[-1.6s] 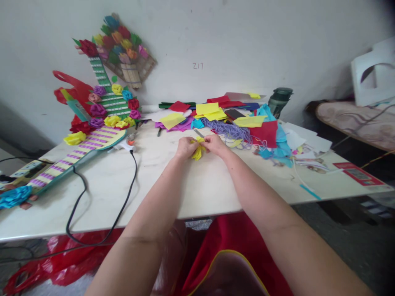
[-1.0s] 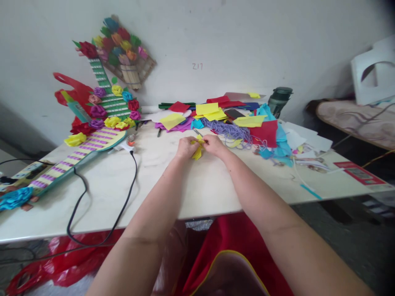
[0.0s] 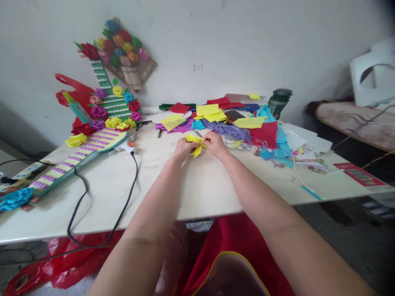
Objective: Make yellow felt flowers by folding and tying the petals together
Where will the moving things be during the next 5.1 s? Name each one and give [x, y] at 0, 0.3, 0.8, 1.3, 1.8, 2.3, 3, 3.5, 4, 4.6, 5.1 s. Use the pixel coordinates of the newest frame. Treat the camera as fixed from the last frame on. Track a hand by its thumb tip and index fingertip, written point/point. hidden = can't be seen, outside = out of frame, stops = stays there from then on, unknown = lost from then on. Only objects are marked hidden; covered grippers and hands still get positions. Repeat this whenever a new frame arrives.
left hand: [201, 145]/[196, 145] [199, 145]/[197, 144] [199, 148]/[199, 146] [199, 148]/[200, 144] [197, 137]/[194, 143] [196, 148]/[192, 149] [195, 143]/[188, 145] [194, 143]/[190, 146] [197, 142]/[191, 145] [199, 141]/[192, 145] [198, 138]/[191, 143]
right hand: [201, 141]/[201, 142] [200, 142]/[201, 142] [202, 144]/[199, 144] [203, 143]/[199, 144] [202, 146]/[196, 148] [200, 148]/[194, 148] [198, 146]/[195, 148] [198, 146]/[195, 145] stops

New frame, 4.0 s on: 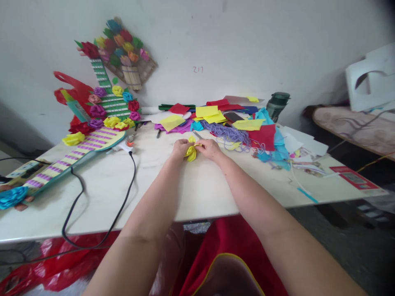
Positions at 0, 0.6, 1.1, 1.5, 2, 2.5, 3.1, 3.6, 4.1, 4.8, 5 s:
yellow felt flower: [191, 150] [193, 150] [192, 150] [191, 151] [192, 150] [192, 150] [192, 151] [191, 150] [191, 144] [199, 145] [200, 145]
left hand: [196, 143]/[190, 146] [198, 142]/[191, 146] [197, 139]/[190, 144] [198, 143]/[191, 146] [198, 140]/[191, 145] [198, 138]/[192, 143] [200, 139]/[192, 145] [198, 137]/[192, 143] [191, 133]/[189, 137] [198, 140]/[196, 141] [195, 141]/[193, 141]
right hand: [196, 147]/[193, 146] [197, 146]/[196, 146] [197, 145]/[195, 146] [196, 145]/[193, 144] [197, 145]/[195, 145] [195, 144]/[193, 144] [196, 145]/[193, 144] [195, 145]/[193, 146] [203, 135]/[203, 134] [201, 137]/[203, 141] [202, 137]/[203, 141]

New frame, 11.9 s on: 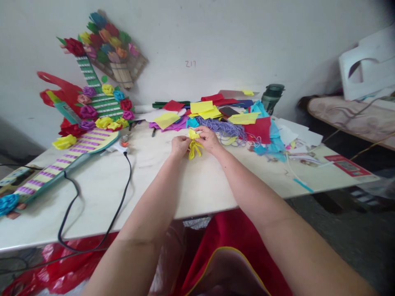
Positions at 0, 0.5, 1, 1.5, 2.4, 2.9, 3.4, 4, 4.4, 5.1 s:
right hand: [195, 140]/[200, 144] [196, 141]/[198, 143] [195, 138]/[191, 140] [196, 138]/[191, 138] [195, 138]/[193, 140] [195, 139]/[192, 139] [193, 141]/[192, 143] [193, 142]/[188, 144] [191, 141]/[192, 144] [191, 140]/[189, 142]

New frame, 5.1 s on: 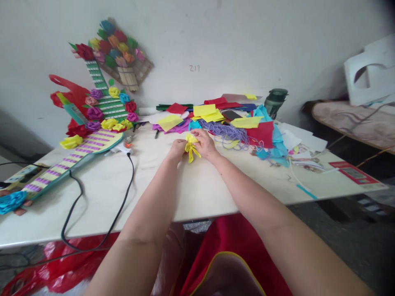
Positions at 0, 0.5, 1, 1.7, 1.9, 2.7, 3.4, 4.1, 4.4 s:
left hand: [192, 144]/[189, 147] [194, 144]/[189, 147] [194, 146]/[192, 148] [196, 145]/[191, 147] [195, 143]/[190, 147] [194, 142]/[194, 143] [193, 139]/[195, 138] [192, 139]/[193, 140] [192, 142]/[192, 141]
right hand: [193, 143]/[191, 144] [194, 144]/[190, 144] [193, 144]/[193, 146] [193, 144]/[188, 147] [193, 144]/[189, 144] [192, 143]/[190, 142] [199, 136]/[201, 134] [197, 139]/[197, 133] [197, 140]/[196, 134]

